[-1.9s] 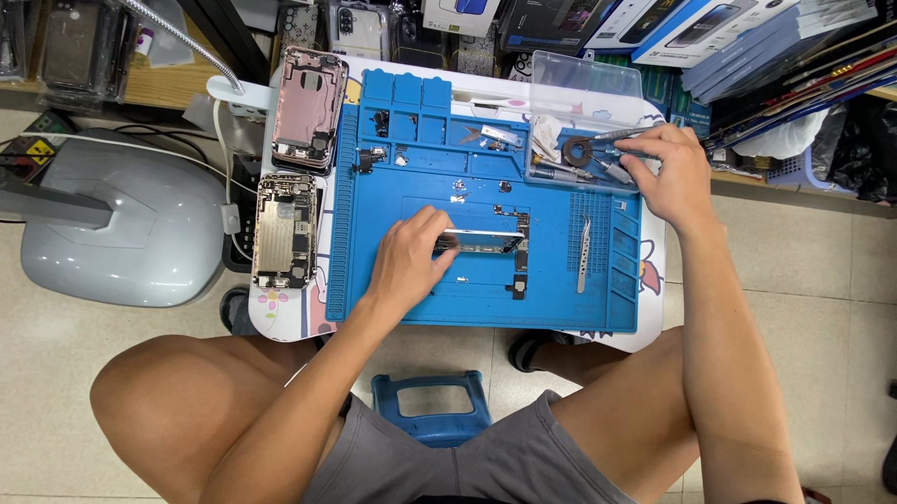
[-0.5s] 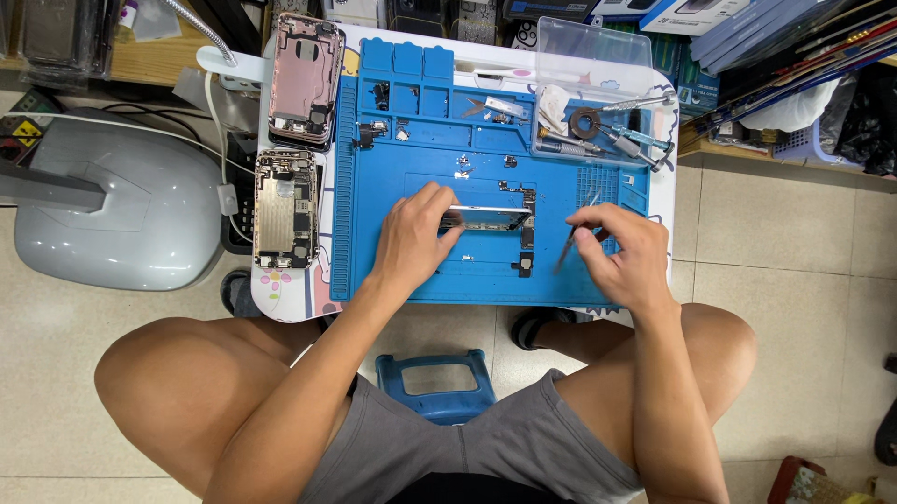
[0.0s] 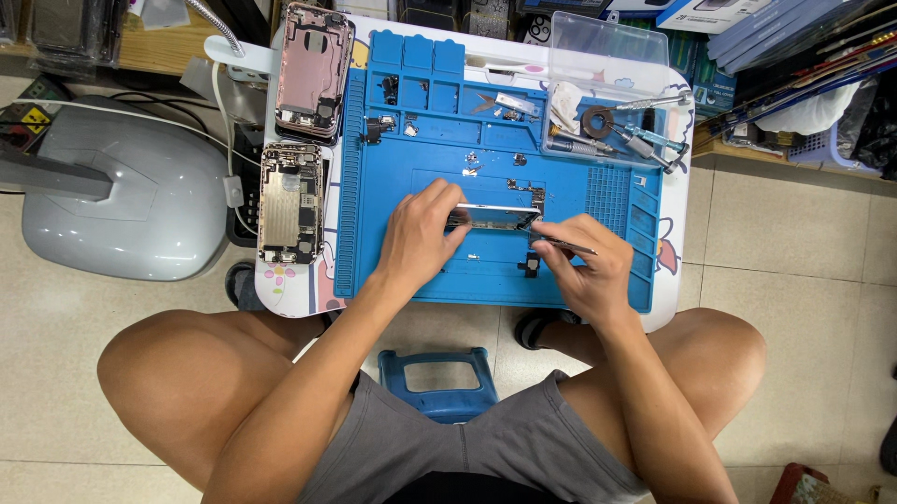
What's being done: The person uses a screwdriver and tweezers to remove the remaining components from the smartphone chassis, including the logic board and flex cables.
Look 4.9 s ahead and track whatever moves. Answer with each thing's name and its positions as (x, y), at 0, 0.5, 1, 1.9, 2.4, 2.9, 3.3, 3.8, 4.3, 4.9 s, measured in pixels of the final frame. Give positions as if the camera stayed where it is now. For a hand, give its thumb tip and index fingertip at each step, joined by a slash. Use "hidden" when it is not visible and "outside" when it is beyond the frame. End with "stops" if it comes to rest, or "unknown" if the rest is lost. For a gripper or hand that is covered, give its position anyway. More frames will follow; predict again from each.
curved metal tweezers: (563, 244) (516, 242) (517, 243) (511, 253) (525, 228) (519, 144) (521, 143) (519, 143) (529, 131) (525, 133)
right hand: (535, 234)/(532, 224) (502, 233)/(497, 233) (501, 234)/(495, 234) (500, 242)/(494, 239) (515, 224)/(507, 226) (514, 139)/(508, 139) (510, 135)/(504, 134) (508, 138)/(504, 135) (517, 127)/(517, 122) (513, 128)/(511, 128)

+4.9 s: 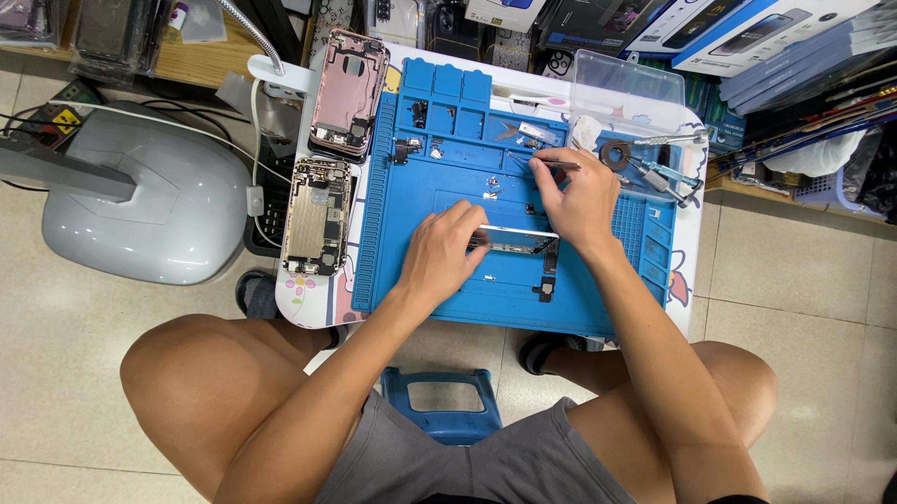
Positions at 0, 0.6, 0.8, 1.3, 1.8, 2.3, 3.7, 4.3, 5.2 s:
curved metal tweezers: (548, 162) (583, 221) (587, 273) (594, 309) (554, 302) (551, 308) (541, 287) (541, 282) (561, 281)
right hand: (537, 158)/(536, 157) (577, 211)/(572, 204) (574, 267)/(575, 264) (578, 296)/(572, 288) (548, 304)/(543, 297) (544, 311)/(541, 300) (525, 277)/(526, 274) (526, 278)/(524, 275) (540, 276)/(537, 271)

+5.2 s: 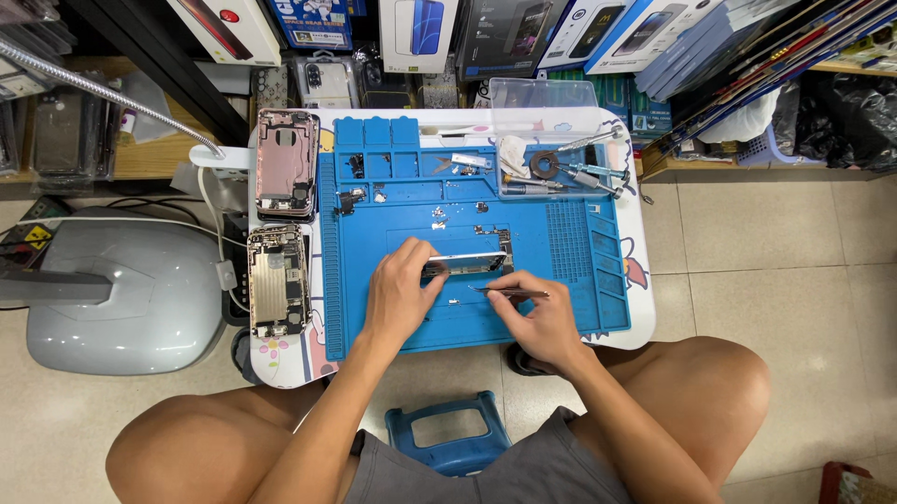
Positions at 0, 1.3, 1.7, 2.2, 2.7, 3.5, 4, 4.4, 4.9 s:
silver smartphone chassis: (465, 263) (467, 265) (467, 264) (465, 265) (465, 266) (464, 267) (458, 267) (450, 242) (455, 235)
curved metal tweezers: (510, 291) (511, 179) (509, 182) (512, 181) (593, 263) (576, 268) stops
left hand: (444, 277)/(437, 268) (442, 276)/(437, 268) (442, 275)/(437, 269) (442, 275)/(438, 268) (443, 273)/(438, 270) (429, 271)/(436, 268) (430, 274)/(445, 249) (464, 279)/(456, 254) (424, 247)/(432, 221)
right hand: (491, 290)/(486, 287) (496, 182)/(493, 179) (495, 182)/(492, 181) (496, 183)/(493, 180) (580, 258)/(568, 243) (564, 284)/(570, 268) (497, 262)/(488, 261) (488, 270)/(488, 259) (615, 163)/(619, 159)

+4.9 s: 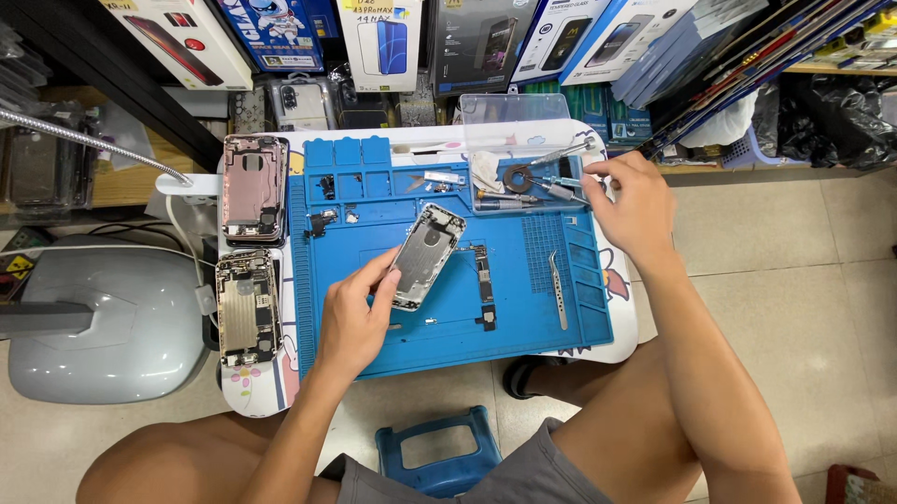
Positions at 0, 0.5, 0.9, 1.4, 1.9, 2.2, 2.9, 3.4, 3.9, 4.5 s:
silver smartphone chassis: (425, 256) (421, 269) (420, 268) (417, 272) (428, 280) (411, 284) (400, 283) (426, 271) (390, 238) (372, 226)
blue precision screwdriver: (565, 181) (565, 180) (569, 172) (553, 205) (471, 252) (422, 272) (412, 276) (412, 311) (404, 313) (450, 234)
left hand: (392, 270)/(401, 243) (397, 268)/(414, 259) (394, 281)/(408, 256) (381, 290)/(392, 270) (391, 293)/(403, 277) (390, 296)/(400, 281) (391, 295)/(395, 285) (393, 292)/(395, 274) (375, 265)/(368, 252) (356, 256)/(349, 246)
right hand: (585, 176)/(589, 171) (587, 180)/(585, 171) (596, 166)/(592, 166) (585, 173)/(569, 193) (470, 237)/(478, 236) (412, 270)/(422, 271) (402, 274)/(413, 277) (409, 311)/(406, 311) (412, 318)/(408, 309) (451, 241)/(448, 233)

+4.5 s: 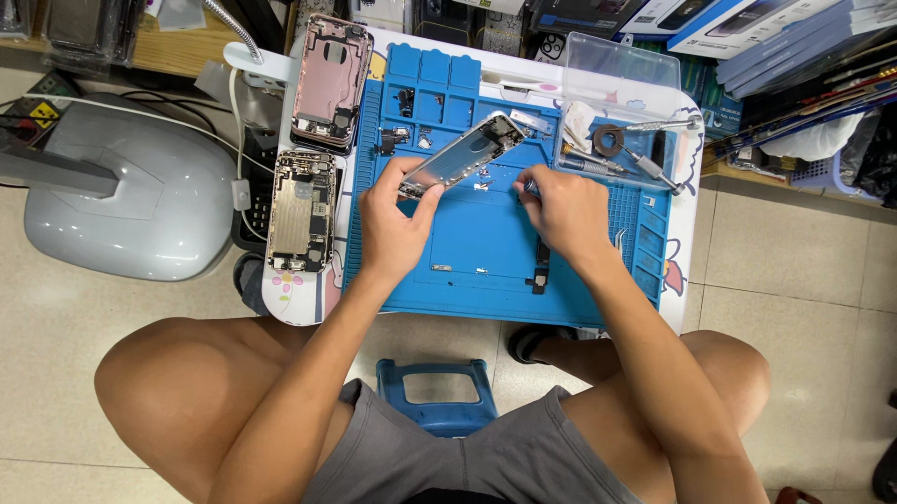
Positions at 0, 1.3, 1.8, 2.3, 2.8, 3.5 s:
silver smartphone chassis: (461, 157) (479, 170) (493, 195) (486, 183) (477, 174) (466, 168)
blue precision screwdriver: (530, 186) (700, 167) (701, 157) (667, 144) (662, 162) (662, 162)
left hand: (435, 185)/(432, 172) (453, 198)/(452, 187) (465, 219)/(468, 207) (457, 212)/(459, 201) (450, 206)/(451, 192) (442, 204)/(441, 186)
right hand: (526, 194)/(526, 184) (726, 137)/(695, 158) (727, 144)/(713, 155) (675, 134)/(681, 132) (667, 210)/(674, 218) (612, 247)/(622, 241)

